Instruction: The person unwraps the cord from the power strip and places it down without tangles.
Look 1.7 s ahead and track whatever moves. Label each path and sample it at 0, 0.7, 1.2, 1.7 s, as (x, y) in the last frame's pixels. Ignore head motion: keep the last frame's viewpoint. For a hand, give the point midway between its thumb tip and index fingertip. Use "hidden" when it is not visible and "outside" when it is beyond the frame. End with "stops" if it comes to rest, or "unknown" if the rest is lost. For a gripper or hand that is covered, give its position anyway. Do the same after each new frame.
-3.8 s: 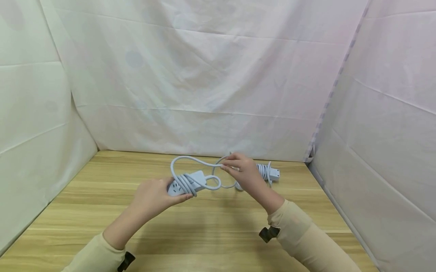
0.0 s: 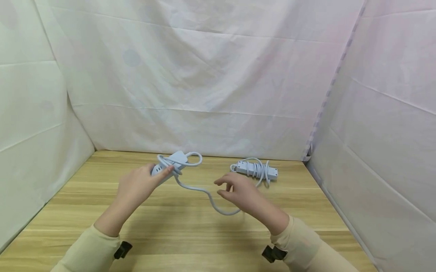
white power strip with cord: (163, 168) (172, 163) (176, 168) (178, 180)
left hand: (164, 173) (172, 171) (178, 173) (180, 186)
right hand: (216, 190) (182, 188) (188, 180) (196, 175)

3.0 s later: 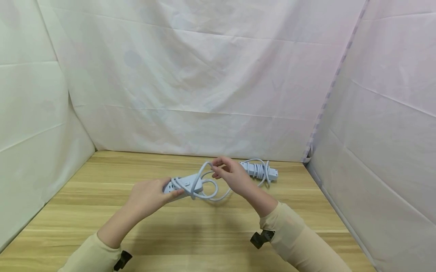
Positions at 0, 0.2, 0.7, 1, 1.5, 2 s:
white power strip with cord: (174, 188) (170, 188) (164, 182) (163, 182) (165, 181) (168, 179)
left hand: (178, 192) (174, 190) (167, 187) (167, 187) (169, 184) (171, 183)
right hand: (211, 168) (214, 170) (223, 172) (223, 172) (226, 167) (221, 174)

